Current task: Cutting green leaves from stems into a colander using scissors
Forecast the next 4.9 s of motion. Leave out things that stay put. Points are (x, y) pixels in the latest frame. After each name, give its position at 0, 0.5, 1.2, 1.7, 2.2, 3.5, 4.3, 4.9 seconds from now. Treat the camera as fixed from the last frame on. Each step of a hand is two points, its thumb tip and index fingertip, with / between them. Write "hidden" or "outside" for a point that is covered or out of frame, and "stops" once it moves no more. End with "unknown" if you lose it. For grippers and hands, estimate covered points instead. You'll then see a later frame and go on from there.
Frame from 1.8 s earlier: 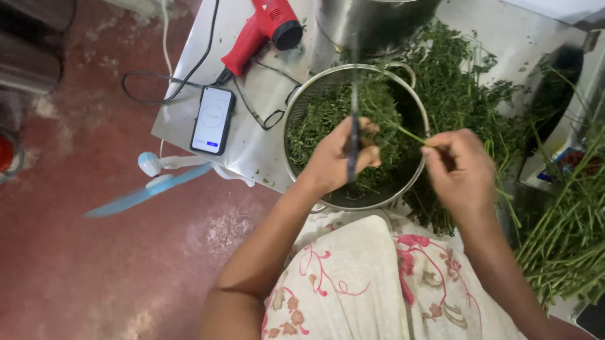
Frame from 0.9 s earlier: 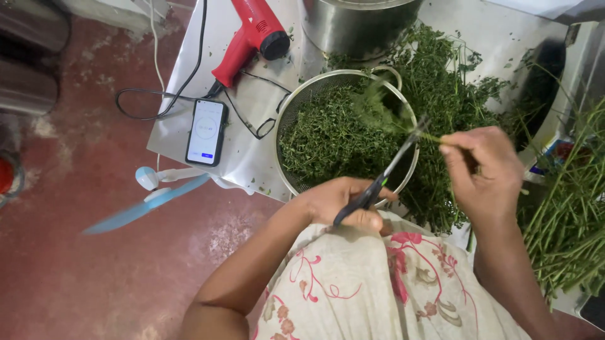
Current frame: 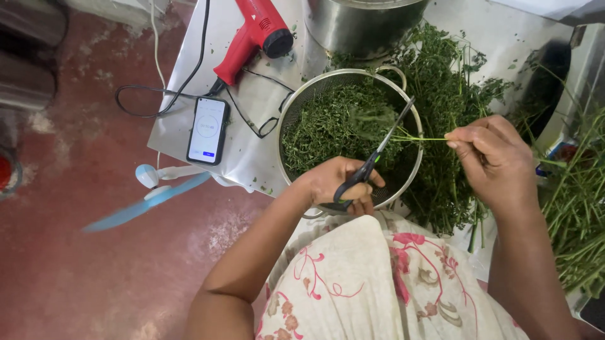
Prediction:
black and green scissors: (374, 156) (354, 158) (376, 143) (375, 154) (365, 159) (371, 188) (381, 189) (379, 170)
leafy green stem: (440, 140) (589, 168) hidden hidden hidden hidden hidden hidden
leafy green stem: hidden hidden (500, 194) (541, 184) (508, 162) (407, 109) (404, 123) (397, 138)
left hand: (370, 189)/(381, 189) (362, 194)/(372, 184) (384, 181)/(396, 169) (386, 193)/(398, 177) (376, 200)/(392, 184) (363, 226)/(402, 222) (373, 224)/(405, 224) (384, 203)/(398, 204)
right hand: (453, 138)/(449, 135) (600, 171)/(604, 174) (507, 180)/(513, 170) (563, 200)/(556, 198) outside (420, 123)/(419, 121) (417, 130)/(418, 135) (414, 146)/(412, 146)

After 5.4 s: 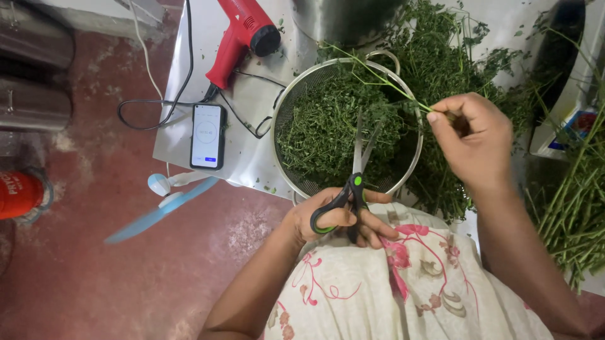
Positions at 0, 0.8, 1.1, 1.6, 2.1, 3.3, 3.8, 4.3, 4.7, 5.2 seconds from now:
black and green scissors: (357, 180) (339, 166) (362, 179) (358, 170) (325, 160) (356, 170) (354, 172) (357, 160) (350, 168) (357, 167)
leafy green stem: (416, 101) (409, 105) (399, 109) (402, 117) (406, 119) (387, 108) (391, 95) (370, 124) (400, 105) (392, 133)
left hand: (356, 218)/(390, 200) (347, 202)/(373, 188) (360, 215)/(386, 208) (368, 201)/(377, 202) (343, 191)/(354, 189) (352, 207)/(389, 204) (345, 212)/(384, 210) (361, 196)/(385, 196) (357, 205)/(379, 196) (358, 205)/(386, 187)
right hand: (434, 112)/(435, 114) (427, 119)/(424, 116) (415, 126)/(408, 115) (416, 125)/(412, 116) (420, 133)/(413, 123) (395, 113)/(392, 110) (400, 104)/(394, 97) (381, 131)/(376, 124) (412, 115)/(408, 106) (408, 141)/(399, 132)

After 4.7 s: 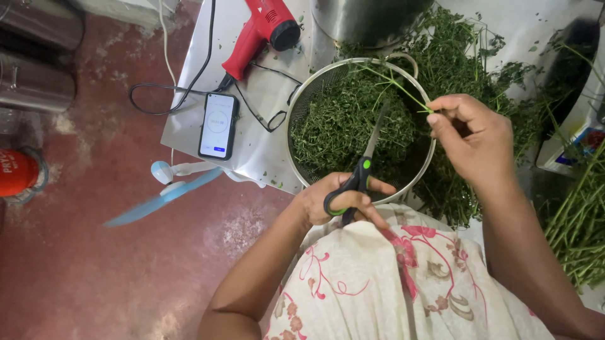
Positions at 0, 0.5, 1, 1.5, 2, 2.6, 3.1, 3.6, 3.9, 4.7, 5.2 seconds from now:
black and green scissors: (366, 164) (375, 163) (370, 162) (372, 157) (348, 150) (359, 151) (332, 144) (347, 150) (356, 151) (414, 181) (406, 167)
leafy green stem: (422, 105) (413, 131) (435, 130) (438, 135) (494, 129) hidden hidden hidden hidden hidden hidden
leafy green stem: hidden hidden hidden hidden hidden hidden (497, 152) (579, 115) (559, 98) (486, 77) (426, 97)
left hand: (371, 201)/(392, 194) (375, 200)/(401, 185) (368, 196)/(394, 183) (371, 191)/(387, 185) (363, 182)/(383, 161) (347, 183)/(384, 175) (330, 170)/(362, 154) (358, 190)/(382, 166) (368, 192)/(392, 169) (406, 222)/(449, 222) (409, 205)/(433, 209)
right hand: (432, 116)/(430, 107) (428, 141)/(419, 131) (457, 137)/(447, 128) (461, 143)/(447, 131) (508, 142)/(505, 139) outside (498, 163)/(496, 162) (604, 147)/(593, 145) (577, 112)/(562, 105) (491, 47)/(489, 40) (422, 81)/(415, 75)

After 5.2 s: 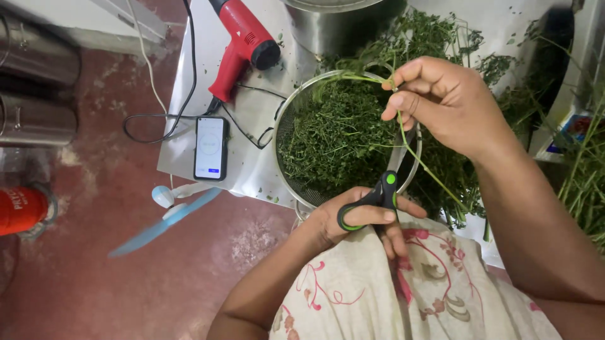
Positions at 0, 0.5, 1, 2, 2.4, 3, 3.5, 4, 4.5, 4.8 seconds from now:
black and green scissors: (389, 178) (341, 187) (359, 188) (366, 180) (356, 182) (349, 175) (348, 173) (349, 192) (347, 176) (325, 161)
leafy green stem: (399, 111) (407, 114) (401, 107) (388, 109) (390, 114) (383, 127) (392, 139) (397, 136) (390, 159) (515, 166)
left hand: (395, 217)/(421, 217) (351, 226)/(380, 198) (366, 226)/(395, 207) (364, 219)/(395, 210) (358, 220)/(385, 204) (358, 211)/(374, 194) (351, 207)/(367, 190) (348, 226)/(361, 189) (360, 203)/(366, 194) (337, 192)/(348, 187)
right hand: (392, 97)/(386, 91) (399, 98)/(401, 93) (396, 91)/(399, 90) (396, 114)/(393, 127) (399, 118)/(398, 123) (395, 130)/(390, 129) (401, 141)/(402, 149) (409, 140)/(404, 134) (401, 161)/(404, 167) (528, 179)/(521, 171)

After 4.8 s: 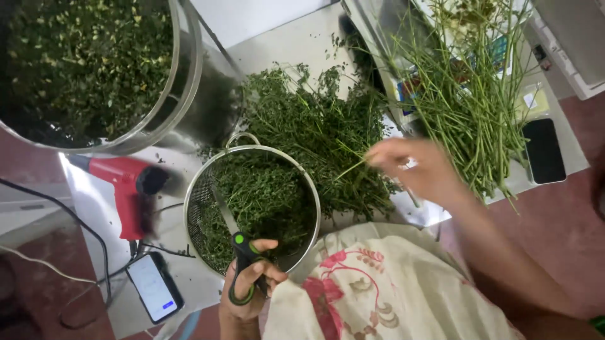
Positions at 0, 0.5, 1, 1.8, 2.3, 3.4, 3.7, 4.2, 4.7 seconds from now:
black and green scissors: (238, 239) (254, 223) (256, 236) (253, 234) (242, 243) (266, 245) (275, 242) (273, 232) (259, 255)
leafy green stem: hidden hidden (375, 144) (374, 145) (294, 164) (246, 164) (240, 158) (241, 186) (261, 167)
left hand: (262, 260)/(275, 243) (279, 248)/(292, 232) (282, 259)/(294, 241) (281, 260)/(293, 239) (272, 266)/(283, 244) (277, 283)/(285, 235) (281, 283)/(296, 242) (288, 261)/(295, 244) (278, 290)/(278, 242)
right hand: (376, 164)/(369, 161) (477, 83)/(480, 82) (384, 153)/(377, 143) (385, 160)/(388, 165) (320, 176)/(311, 161) (283, 180)/(276, 182) (271, 176)/(266, 175) (274, 200)/(270, 195) (288, 184)/(288, 182)

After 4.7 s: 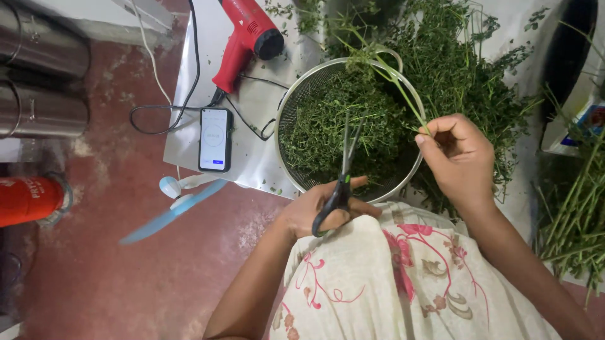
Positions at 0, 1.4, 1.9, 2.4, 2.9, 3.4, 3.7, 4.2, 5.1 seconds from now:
black and green scissors: (345, 178) (362, 170) (318, 192) (342, 179) (350, 165) (348, 177) (340, 152) (344, 148) (342, 168)
leafy green stem: (408, 99) (384, 127) (392, 108) (368, 112) (386, 129) (408, 113) (414, 124) (414, 148) (453, 140)
left hand: (346, 218)/(366, 179) (367, 207)/(379, 188) (328, 235)/(335, 205) (344, 209)/(366, 202) (357, 197)/(367, 196) (339, 216)/(381, 203) (334, 189)/(383, 178) (338, 186)/(380, 177) (335, 203)/(377, 182)
right hand: (421, 134)/(425, 131) (394, 144)/(395, 132) (406, 123)/(392, 120) (392, 133)/(374, 131) (407, 149)/(389, 143) (432, 128)/(413, 130) (433, 132)/(418, 142) (431, 159)/(420, 164) (475, 155)/(463, 158)

